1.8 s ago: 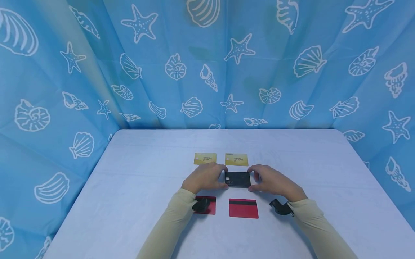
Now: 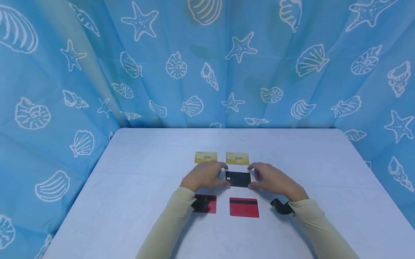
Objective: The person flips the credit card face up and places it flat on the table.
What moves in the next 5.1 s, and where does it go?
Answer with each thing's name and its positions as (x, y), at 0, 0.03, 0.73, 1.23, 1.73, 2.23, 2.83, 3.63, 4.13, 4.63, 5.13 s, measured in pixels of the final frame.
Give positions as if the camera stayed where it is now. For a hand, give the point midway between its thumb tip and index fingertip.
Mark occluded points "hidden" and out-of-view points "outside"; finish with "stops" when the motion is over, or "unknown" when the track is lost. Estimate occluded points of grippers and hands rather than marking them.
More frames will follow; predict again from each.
left hand: (230, 175) (230, 175) (212, 165) (202, 179) (197, 192) (198, 199) stops
right hand: (249, 177) (249, 176) (248, 162) (233, 171) (223, 183) (219, 191) (217, 198) (217, 203) stops

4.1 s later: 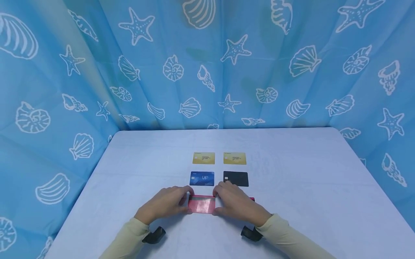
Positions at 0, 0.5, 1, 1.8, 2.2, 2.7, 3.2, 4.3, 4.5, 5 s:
red and white credit card: (202, 204) (202, 204) (201, 204) (200, 203) (201, 201) (202, 200) (204, 199) stops
left hand: (197, 201) (196, 201) (196, 201) (197, 201) (202, 198) (208, 196) (212, 195) stops

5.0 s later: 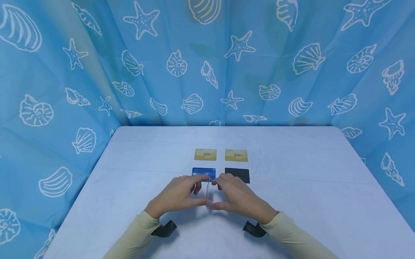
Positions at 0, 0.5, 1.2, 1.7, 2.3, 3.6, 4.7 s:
red and white credit card: (208, 193) (209, 193) (210, 192) (208, 190) (205, 188) (202, 192) (201, 199)
left hand: (214, 188) (215, 188) (215, 188) (210, 185) (204, 184) (197, 189) (196, 196)

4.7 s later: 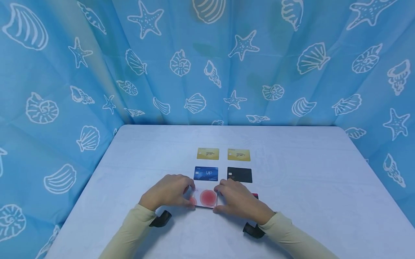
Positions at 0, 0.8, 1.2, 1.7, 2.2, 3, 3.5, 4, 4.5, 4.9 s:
left hand: (199, 196) (198, 196) (198, 196) (198, 197) (198, 197) (200, 195) (207, 184) (220, 186) (231, 195) (237, 197)
right hand: (217, 198) (216, 198) (216, 198) (216, 198) (216, 199) (217, 197) (232, 184) (253, 184) (255, 195) (256, 199)

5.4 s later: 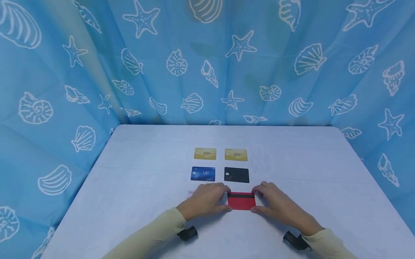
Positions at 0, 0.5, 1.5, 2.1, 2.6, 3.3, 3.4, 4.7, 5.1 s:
left hand: (234, 199) (233, 198) (234, 198) (234, 198) (234, 198) (240, 196) (241, 195) (250, 195) (249, 194)

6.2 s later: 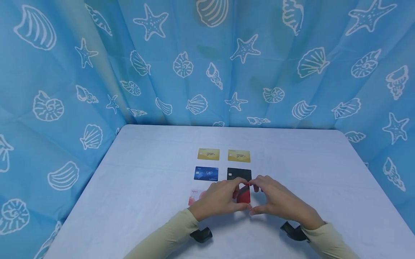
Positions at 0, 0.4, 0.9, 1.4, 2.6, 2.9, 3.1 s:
left hand: (250, 193) (250, 193) (250, 192) (251, 192) (248, 186) (246, 183) (244, 182)

